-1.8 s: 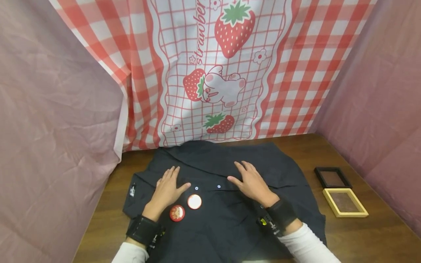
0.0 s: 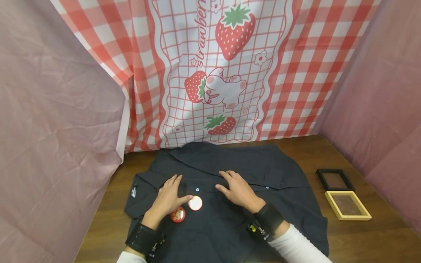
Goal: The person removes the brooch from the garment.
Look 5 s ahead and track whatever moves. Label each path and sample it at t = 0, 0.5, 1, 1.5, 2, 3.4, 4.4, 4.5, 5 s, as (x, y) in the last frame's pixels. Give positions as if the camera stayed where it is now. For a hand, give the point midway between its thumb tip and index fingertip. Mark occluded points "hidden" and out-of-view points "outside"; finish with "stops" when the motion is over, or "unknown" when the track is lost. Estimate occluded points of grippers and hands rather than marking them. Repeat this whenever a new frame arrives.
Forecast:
left hand: (191, 185) (193, 186) (193, 188) (194, 190) (196, 193) (194, 198) (193, 202) stops
right hand: (222, 178) (218, 180) (214, 183) (212, 185) (209, 189) (204, 193) (201, 199) (201, 199) (198, 201)

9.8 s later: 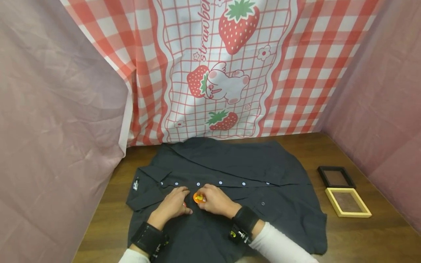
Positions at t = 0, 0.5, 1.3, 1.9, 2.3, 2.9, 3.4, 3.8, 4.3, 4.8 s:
left hand: (195, 201) (195, 202) (197, 199) (198, 193) (199, 191) stops

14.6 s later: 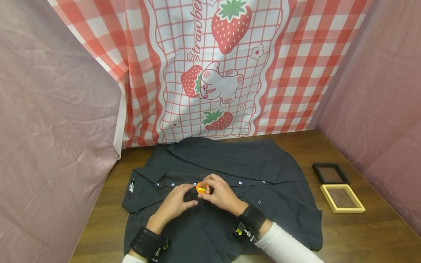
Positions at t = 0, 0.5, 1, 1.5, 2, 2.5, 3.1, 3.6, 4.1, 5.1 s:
round glossy orange brooch: (203, 188) (205, 186) (210, 183) (214, 181) (219, 178) (225, 176) (237, 173) (244, 173) (251, 171) (269, 167)
right hand: (203, 191) (206, 189) (210, 185) (214, 183) (219, 181) (225, 178) (236, 175) (245, 175) (251, 173) (269, 168)

